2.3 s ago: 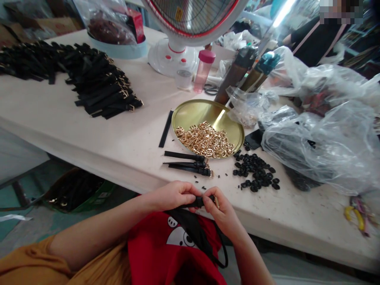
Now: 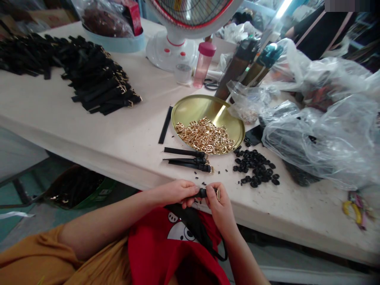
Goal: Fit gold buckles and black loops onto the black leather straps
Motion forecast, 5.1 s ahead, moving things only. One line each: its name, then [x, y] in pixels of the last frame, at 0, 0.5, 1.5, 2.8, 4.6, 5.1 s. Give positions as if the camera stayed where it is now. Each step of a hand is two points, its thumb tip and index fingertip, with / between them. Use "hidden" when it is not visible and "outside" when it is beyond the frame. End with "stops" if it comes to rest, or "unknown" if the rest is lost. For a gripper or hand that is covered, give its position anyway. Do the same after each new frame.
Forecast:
black strap with gold buckle: [202, 192] [201, 199] [201, 196] [201, 202] hidden hidden
small bunch of buckled black straps: [189, 159] [189, 159] [189, 159] [189, 159] [194, 160] [126, 110]
left hand: [202, 190]/[196, 200] [201, 197]/[192, 209] [200, 198]/[196, 205] [200, 202]/[194, 211] [187, 160]/[191, 154] [124, 115]/[128, 107]
right hand: [209, 187]/[208, 192] [207, 193]/[206, 198] [207, 194]/[205, 197] [206, 197]/[205, 202] [209, 159]/[207, 155] unknown

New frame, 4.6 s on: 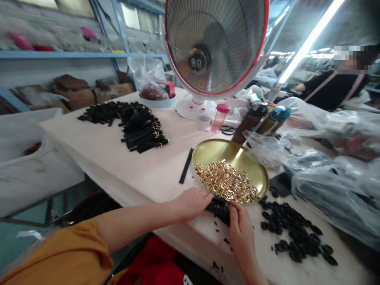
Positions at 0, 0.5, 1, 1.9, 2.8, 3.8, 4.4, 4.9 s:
small bunch of buckled black straps: [216, 207] [160, 152] [150, 152] stops
black leather strap: [186, 165] [186, 165] [186, 166] [244, 277] [218, 242] [222, 241] [218, 236] [207, 214]
small black loop: hidden hidden hidden hidden [296, 228] [244, 232] [239, 235] hidden
left hand: [208, 206]/[212, 199] [158, 155]/[161, 149] [184, 163]/[182, 160] [250, 273]/[249, 267] [236, 229]/[243, 232] [228, 244]/[228, 256] [226, 240]/[230, 234] [220, 207]/[216, 215]

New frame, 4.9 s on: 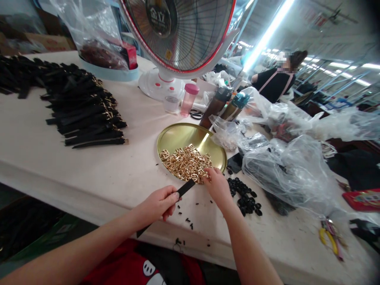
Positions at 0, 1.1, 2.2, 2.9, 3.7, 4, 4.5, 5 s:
black leather strap: [168, 204] [165, 217] [175, 219] [177, 227] [184, 215] [187, 215] [182, 227] [177, 224]
gold buckle: [205, 174] [182, 209] [183, 216] [181, 226] hidden hidden hidden [185, 226]
small black loop: hidden hidden hidden hidden [233, 198] [224, 202] [199, 226] [191, 226]
left hand: [181, 195]/[178, 203] [183, 205]/[181, 207] [180, 222]/[181, 226] [181, 231]/[177, 238] [194, 218]/[191, 224] [200, 219]/[194, 227] [193, 233]/[188, 243] [183, 229]/[188, 221]
right hand: [205, 177]/[204, 173] [186, 212]/[182, 209] [185, 217]/[185, 213] [186, 231]/[186, 232] [234, 198]/[235, 196] [228, 206]/[229, 203] [200, 229]/[201, 223] [199, 224]/[192, 222]

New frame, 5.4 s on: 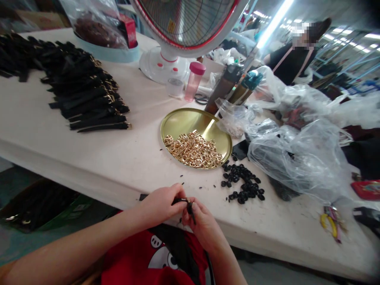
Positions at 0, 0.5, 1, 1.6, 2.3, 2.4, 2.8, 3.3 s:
black leather strap: [175, 200] [183, 206] [187, 213] [189, 213] [188, 214] [189, 213] [188, 210] [190, 219]
gold buckle: [188, 201] [203, 205] [206, 214] [205, 214] [204, 217] [205, 215] [206, 211] [205, 216]
small black loop: [190, 208] [189, 204] [190, 212] [191, 213] [189, 214] [190, 213] [190, 209] [191, 219]
left hand: [187, 204]/[184, 201] [186, 214]/[189, 205] [186, 216]/[185, 213] [196, 220]/[190, 218] [189, 218]/[181, 227] [191, 217]/[183, 226] [188, 218]/[182, 224] [190, 220]/[182, 233]
right hand: [191, 203]/[186, 206] [196, 200]/[199, 203] [194, 209]/[195, 209] [196, 209]/[196, 211] [193, 211]/[192, 213] [194, 210]/[193, 212] [196, 204]/[195, 208] [196, 211]/[189, 215]

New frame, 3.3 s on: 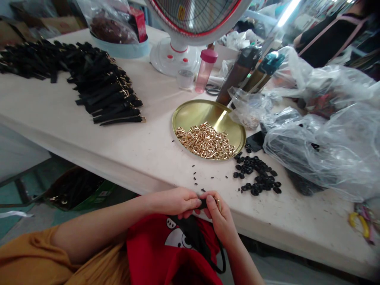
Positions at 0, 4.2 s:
left hand: [202, 204]/[195, 215] [136, 128]/[133, 118]
right hand: [208, 197]/[201, 200] [195, 188]/[194, 176]

